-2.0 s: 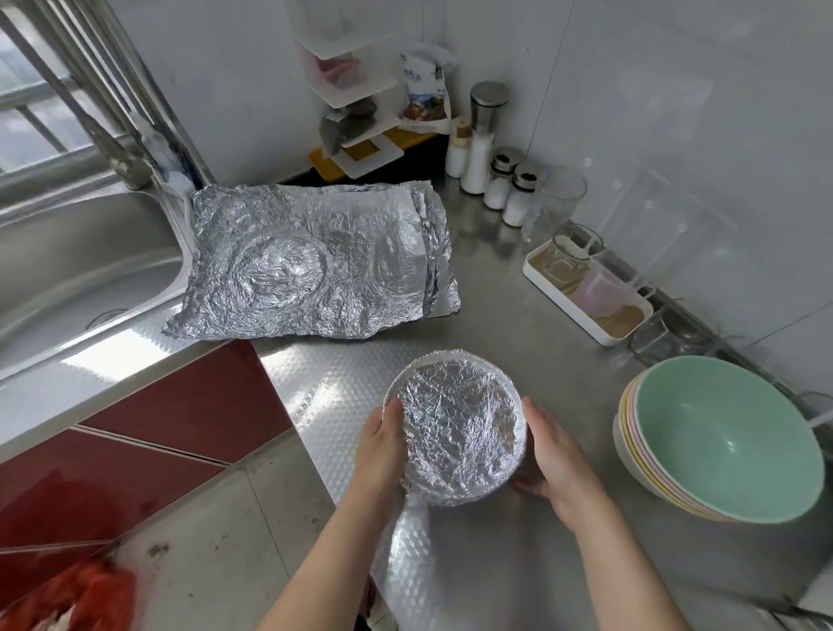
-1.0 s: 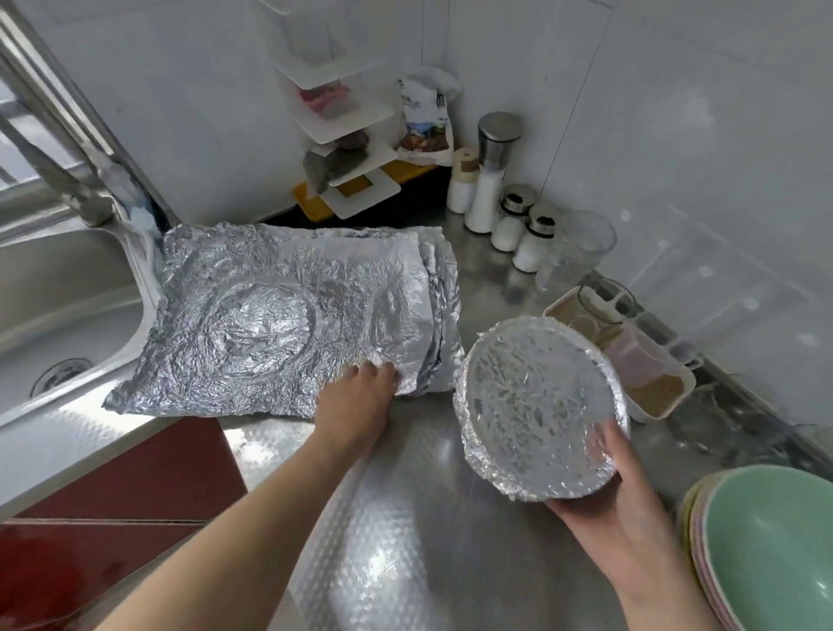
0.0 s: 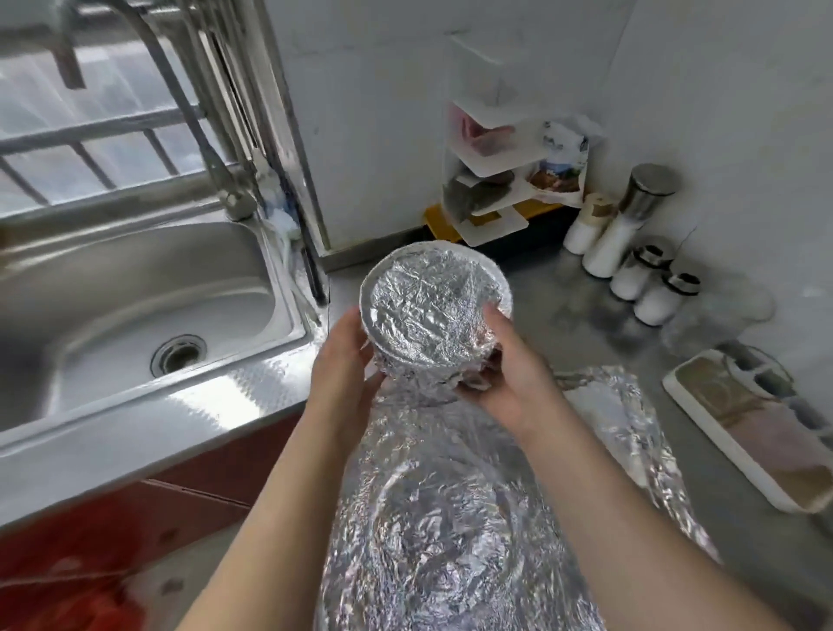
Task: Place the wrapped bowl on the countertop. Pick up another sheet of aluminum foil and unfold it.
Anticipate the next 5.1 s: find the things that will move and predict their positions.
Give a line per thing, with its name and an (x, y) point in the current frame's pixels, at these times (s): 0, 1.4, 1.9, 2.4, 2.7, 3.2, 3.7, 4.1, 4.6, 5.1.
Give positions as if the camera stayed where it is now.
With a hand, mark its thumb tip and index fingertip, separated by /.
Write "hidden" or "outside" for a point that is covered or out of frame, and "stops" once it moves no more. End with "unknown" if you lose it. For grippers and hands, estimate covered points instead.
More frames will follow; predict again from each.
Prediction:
foil-wrapped bowl: (433, 310) (376, 260) stops
stack of aluminum foil sheets: (488, 520) (473, 481) (488, 396) stops
single aluminum foil sheet: hidden (473, 495) (487, 508) (486, 457) (482, 391) (524, 571) outside hidden outside outside
left hand: (362, 308)/(388, 310) (394, 400)/(401, 379) (360, 431)/(349, 396) (379, 401)/(385, 361) (386, 330)/(400, 268) (434, 491)/(433, 486) unknown
right hand: (474, 305)/(466, 323) (471, 402)/(477, 358) (500, 556)/(523, 474) (492, 493)/(526, 424) (525, 387)/(620, 288) (530, 471)/(531, 449) outside unknown

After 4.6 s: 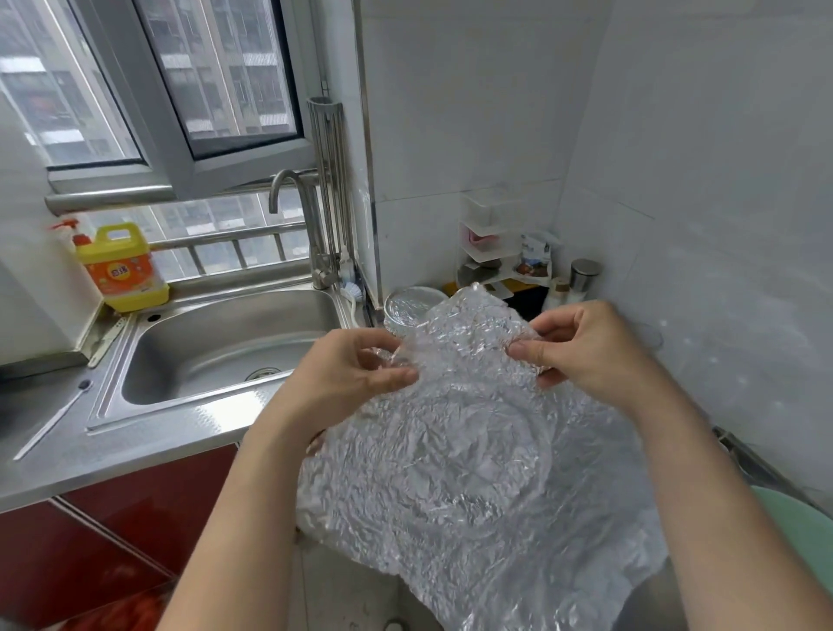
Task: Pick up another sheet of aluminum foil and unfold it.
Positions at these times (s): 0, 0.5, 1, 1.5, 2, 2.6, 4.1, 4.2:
single aluminum foil sheet: (488, 488) (498, 454) (468, 447) (491, 449) (485, 474) (493, 459) (501, 463) (500, 461)
left hand: (422, 373)/(414, 359) (370, 366)/(368, 357) (385, 390)/(385, 394) (423, 449)/(411, 424) (413, 489)/(426, 483) (410, 518)/(422, 484) (436, 510)/(439, 500) (464, 521)/(468, 513)
right hand: (504, 351)/(510, 347) (559, 313)/(564, 311) (536, 404)/(550, 381) (569, 447)/(578, 433) (619, 521)/(542, 470) (606, 514)/(558, 488) (591, 526)/(607, 511) (592, 519)/(600, 497)

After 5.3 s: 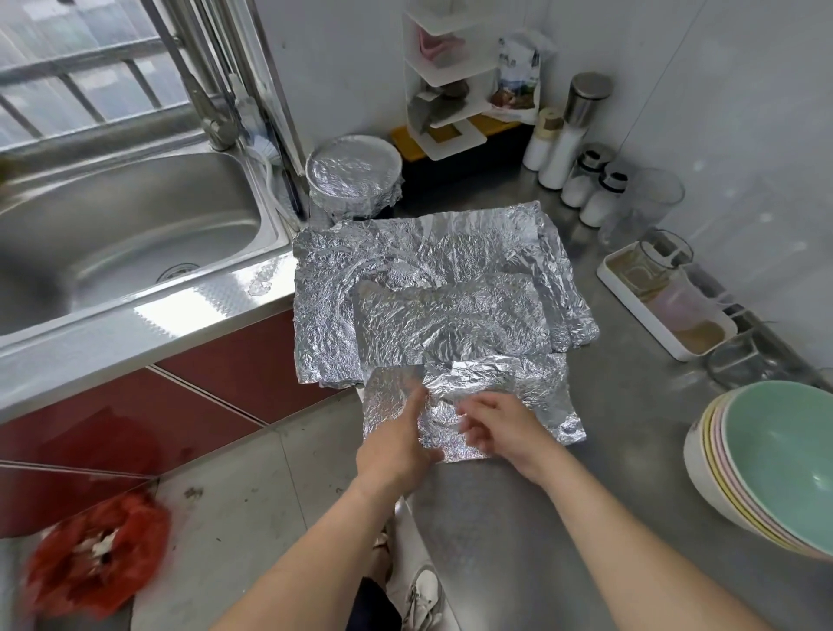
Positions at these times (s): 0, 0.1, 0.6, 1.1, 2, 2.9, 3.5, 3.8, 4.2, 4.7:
single aluminum foil sheet: (462, 364) (461, 366) (467, 367) (453, 379) (412, 349) (421, 358) (435, 364) (439, 366) (467, 392) (472, 392)
left hand: (441, 445)/(425, 378) (443, 445)/(421, 375) (392, 404)/(382, 374) (366, 434)/(361, 423) (296, 376)/(295, 377) (274, 348)/(276, 370) (282, 348)/(290, 353) (290, 351)/(295, 361) (357, 387)/(348, 386) (468, 471)/(455, 410)
right hand: (461, 403)/(455, 414) (472, 395)/(461, 399) (571, 387)/(571, 383) (550, 397)/(552, 399) (535, 337)/(548, 311) (571, 330)/(563, 331) (554, 332)/(550, 336) (570, 332)/(566, 334) (556, 416)/(575, 382) (461, 448)/(463, 395)

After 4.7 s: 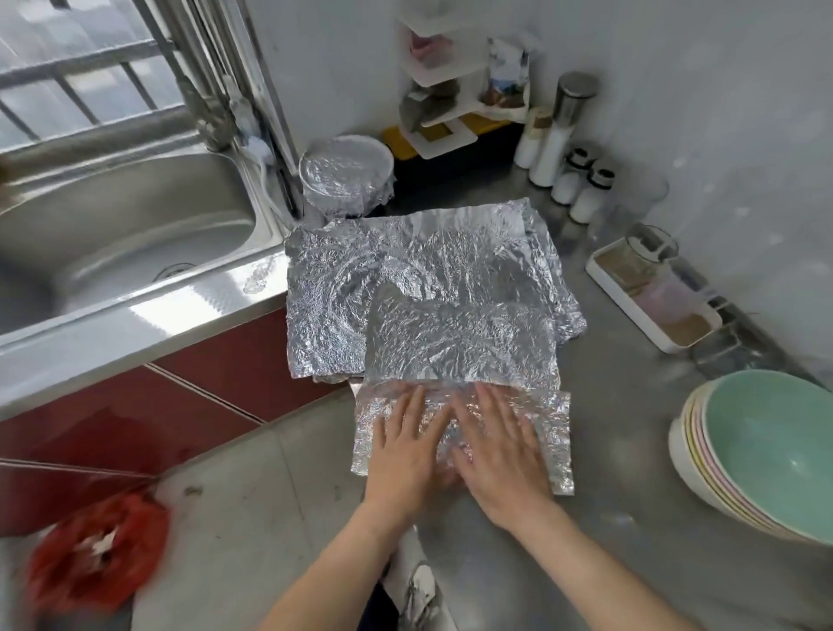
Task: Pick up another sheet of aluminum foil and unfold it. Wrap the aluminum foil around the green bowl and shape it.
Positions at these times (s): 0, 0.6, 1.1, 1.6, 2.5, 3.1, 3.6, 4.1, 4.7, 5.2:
single aluminum foil sheet: (462, 384) (465, 390) (474, 400) (471, 397) (503, 335) (453, 359) (474, 373) (455, 360) (496, 254) (465, 257)
green bowl: (773, 451) (773, 451) (773, 451) (773, 451) (773, 451) (809, 453) outside (617, 359) (584, 383) (601, 389)
left hand: (460, 462)/(447, 403) (457, 470)/(442, 401) (398, 437)/(350, 410) (405, 430)/(371, 377) (445, 423)/(498, 368) (438, 438)/(449, 387) (594, 437)/(613, 420) (461, 449)/(465, 395) (388, 305)/(412, 282) (426, 348)/(423, 351)
right hand: (452, 439)/(454, 388) (458, 451)/(466, 414) (429, 457)/(436, 403) (415, 480)/(408, 406) (556, 371)/(547, 371) (707, 410)/(708, 427) (776, 415)/(777, 443) (584, 424)/(578, 425) (561, 437)/(546, 440) (505, 372)/(490, 349)

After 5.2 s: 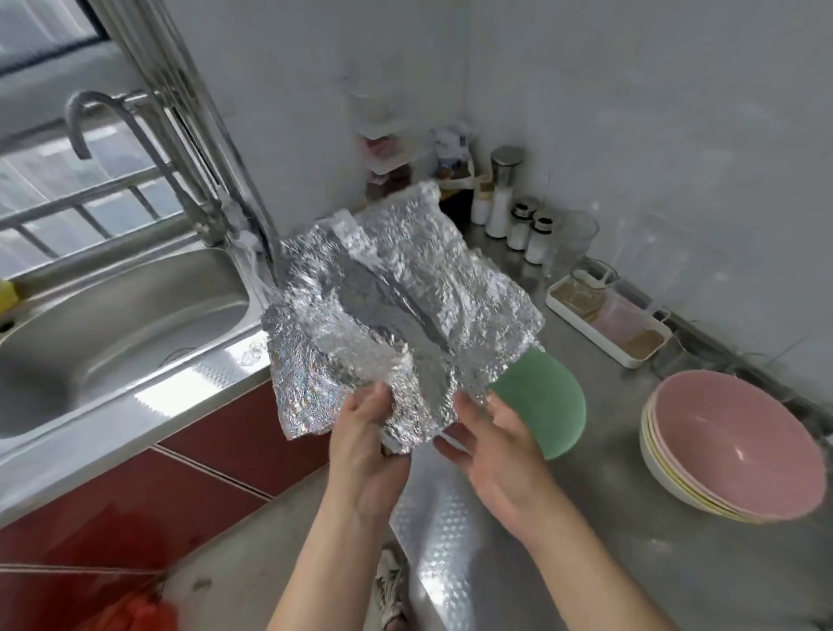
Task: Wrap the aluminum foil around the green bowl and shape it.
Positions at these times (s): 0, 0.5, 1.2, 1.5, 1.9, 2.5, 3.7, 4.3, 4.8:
single aluminum foil sheet: (410, 306) (481, 416) (481, 403) (484, 398) (523, 335) (504, 339) (469, 412) (448, 278) (441, 409)
green bowl: (544, 401) (544, 401) (544, 401) (544, 401) (544, 401) (497, 429) hidden hidden hidden
left hand: (395, 387)/(391, 390) (359, 441)/(334, 418) (378, 409)/(379, 433) (376, 401)/(378, 434) (389, 374)/(396, 387) (449, 431)/(438, 401) (341, 420)/(345, 377) (411, 357)/(406, 362) (365, 444)/(337, 417)
right hand: (456, 396)/(452, 381) (528, 441)/(537, 432) (559, 414)/(550, 413) (561, 406)/(568, 427) (616, 360)/(623, 386) (593, 385)/(585, 386) (553, 374)/(564, 366) (385, 435)/(394, 397) (535, 415)/(569, 414)

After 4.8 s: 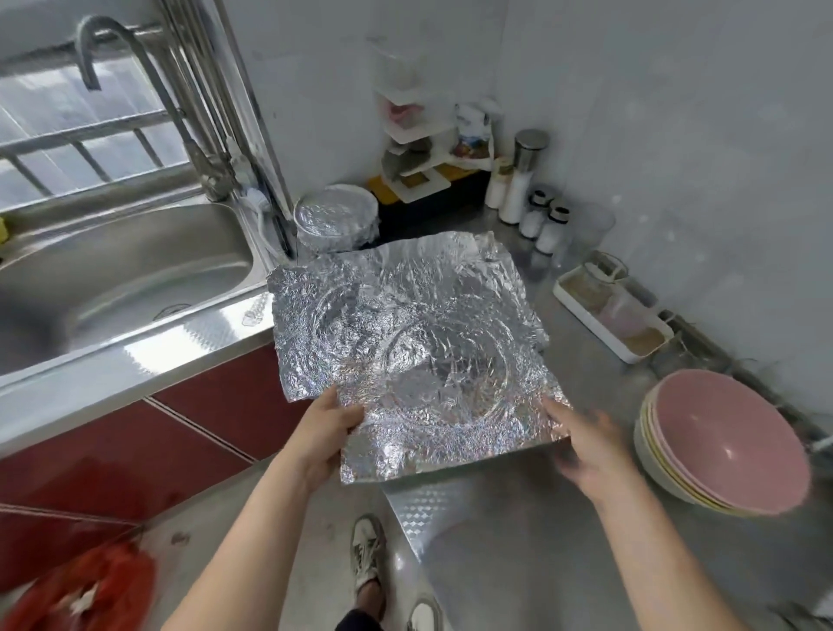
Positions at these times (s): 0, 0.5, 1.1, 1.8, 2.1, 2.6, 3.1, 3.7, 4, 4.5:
single aluminum foil sheet: (449, 384) (442, 399) (453, 395) (438, 402) (441, 399) (444, 400) (449, 401) (450, 393) (452, 387) (479, 412)
left hand: (369, 412)/(341, 384) (362, 432)/(335, 370) (355, 385)/(343, 376) (485, 458)/(480, 395) (480, 455)/(478, 401) (462, 457)/(464, 415) (442, 461)/(443, 447) (449, 457)/(446, 452) (440, 446)/(441, 452) (417, 449)/(432, 440)
right hand: (540, 398)/(570, 401) (542, 433)/(541, 420) (547, 389)/(553, 415) (543, 401)/(540, 423) (541, 411)/(542, 431) (548, 411)/(544, 410) (478, 458)/(478, 451) (484, 441)/(478, 450) (482, 441)/(478, 449) (429, 481)/(434, 460)

